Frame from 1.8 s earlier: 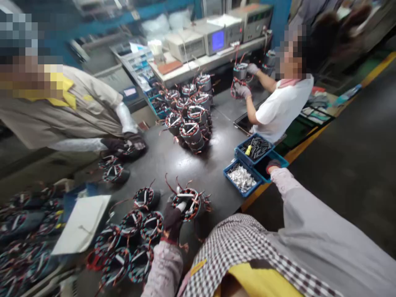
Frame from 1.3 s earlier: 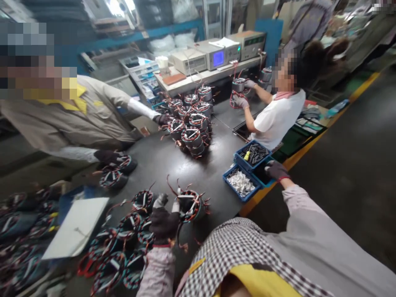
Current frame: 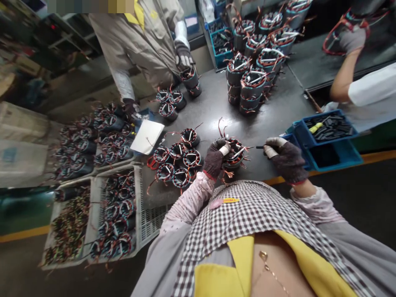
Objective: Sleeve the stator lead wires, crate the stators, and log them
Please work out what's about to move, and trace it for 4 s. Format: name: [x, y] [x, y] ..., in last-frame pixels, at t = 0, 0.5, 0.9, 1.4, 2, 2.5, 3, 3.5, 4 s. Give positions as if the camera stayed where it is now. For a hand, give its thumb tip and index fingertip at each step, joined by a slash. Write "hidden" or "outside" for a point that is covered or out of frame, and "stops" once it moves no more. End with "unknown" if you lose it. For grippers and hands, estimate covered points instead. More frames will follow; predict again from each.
black insulating sleeve: [260, 147] [249, 146] [256, 147] [252, 147] [240, 140] [249, 148] [249, 148] hidden hidden
left hand: [233, 143]/[226, 142] [237, 146]/[230, 144] [238, 144]/[229, 144] [239, 146]/[230, 145] [244, 146]/[233, 141] [235, 145]/[226, 142] [235, 143]/[224, 142] [246, 141]/[232, 137] unknown
right hand: [263, 146]/[263, 143] [248, 145]/[252, 144] [255, 148]/[258, 145] [250, 149]/[253, 148] [243, 142]/[244, 140] [252, 161]/[253, 162] [244, 161]/[244, 162] [254, 148]/[251, 142] [247, 158]/[247, 159]

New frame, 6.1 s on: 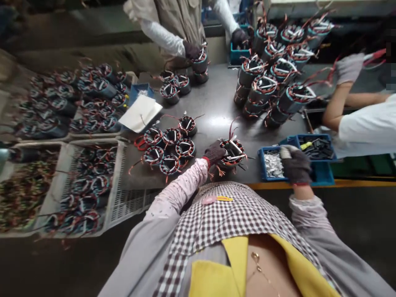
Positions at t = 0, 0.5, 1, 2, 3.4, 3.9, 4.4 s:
wound stator with red leads: [232, 153] [231, 152] [231, 153] [225, 154] [227, 153] [224, 152] [227, 153]
left hand: [224, 155]/[226, 144] [227, 151]/[225, 143] [231, 166]/[236, 156] [219, 165]/[213, 166] [235, 167]/[230, 157] [237, 165]/[233, 161] [235, 166]/[231, 157]
right hand: [279, 149]/[275, 148] [233, 132]/[232, 136] [236, 140]/[237, 143] [230, 145]/[227, 144] [242, 153]/[241, 157] [217, 141]/[217, 131] [240, 162]/[238, 162]

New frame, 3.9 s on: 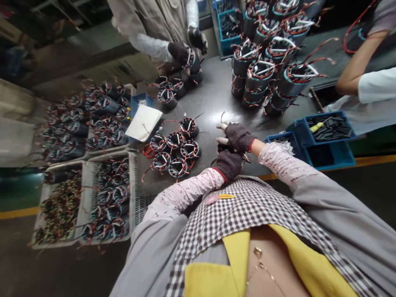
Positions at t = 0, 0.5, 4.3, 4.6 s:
left hand: [242, 158]/[238, 155] [241, 159]/[235, 151] [163, 124]/[161, 125] unknown
right hand: [218, 137]/[218, 127] [245, 155]/[243, 154] [250, 151]/[249, 152] [249, 151]/[259, 153]

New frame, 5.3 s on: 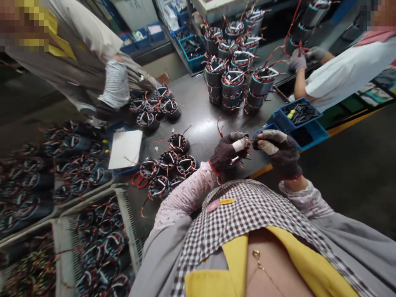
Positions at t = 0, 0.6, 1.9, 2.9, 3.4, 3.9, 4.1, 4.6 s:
wound stator with red leads: [235, 155] [231, 154] [231, 153] [230, 152] [230, 150] [231, 151] [230, 152] [226, 152]
left hand: [254, 139]/[245, 139] [241, 154]/[244, 150] [241, 150]/[245, 142] [241, 156]/[245, 137] [238, 154]/[234, 131] [228, 152]/[224, 134] [234, 165]/[233, 151] [235, 162]/[233, 156]
right hand: [253, 143]/[257, 139] [266, 146]/[270, 145] [263, 143]/[264, 143] [248, 149]/[248, 150] [244, 149]/[240, 147] [248, 147]/[244, 145] [240, 146]/[242, 147] [251, 143]/[249, 143]

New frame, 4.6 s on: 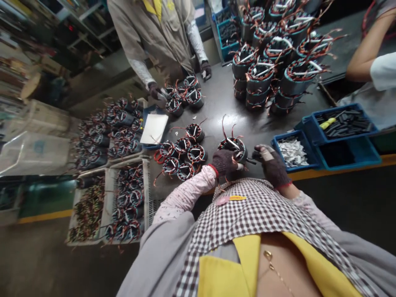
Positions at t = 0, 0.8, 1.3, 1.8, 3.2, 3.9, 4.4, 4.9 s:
wound stator with red leads: [233, 151] [215, 147] stops
left hand: [238, 163]/[239, 156] [219, 150]/[219, 142] [237, 165]/[235, 157] unknown
right hand: [258, 147]/[258, 147] [237, 152]/[241, 149] [235, 147]/[235, 145] [233, 147]/[236, 148] [237, 152]/[232, 151] [235, 149]/[233, 149] [234, 152]/[232, 148] [236, 153]/[233, 148]

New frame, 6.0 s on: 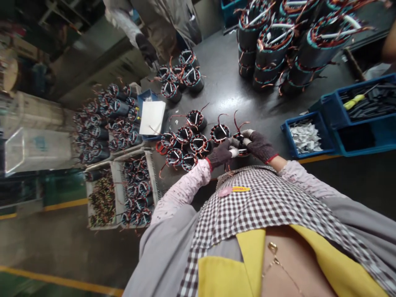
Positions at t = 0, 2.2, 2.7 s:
left hand: [232, 149]/[236, 143] [255, 152]/[252, 149] [238, 159]/[238, 153]
right hand: [243, 140]/[238, 136] [242, 130]/[243, 133] [267, 139]/[266, 136]

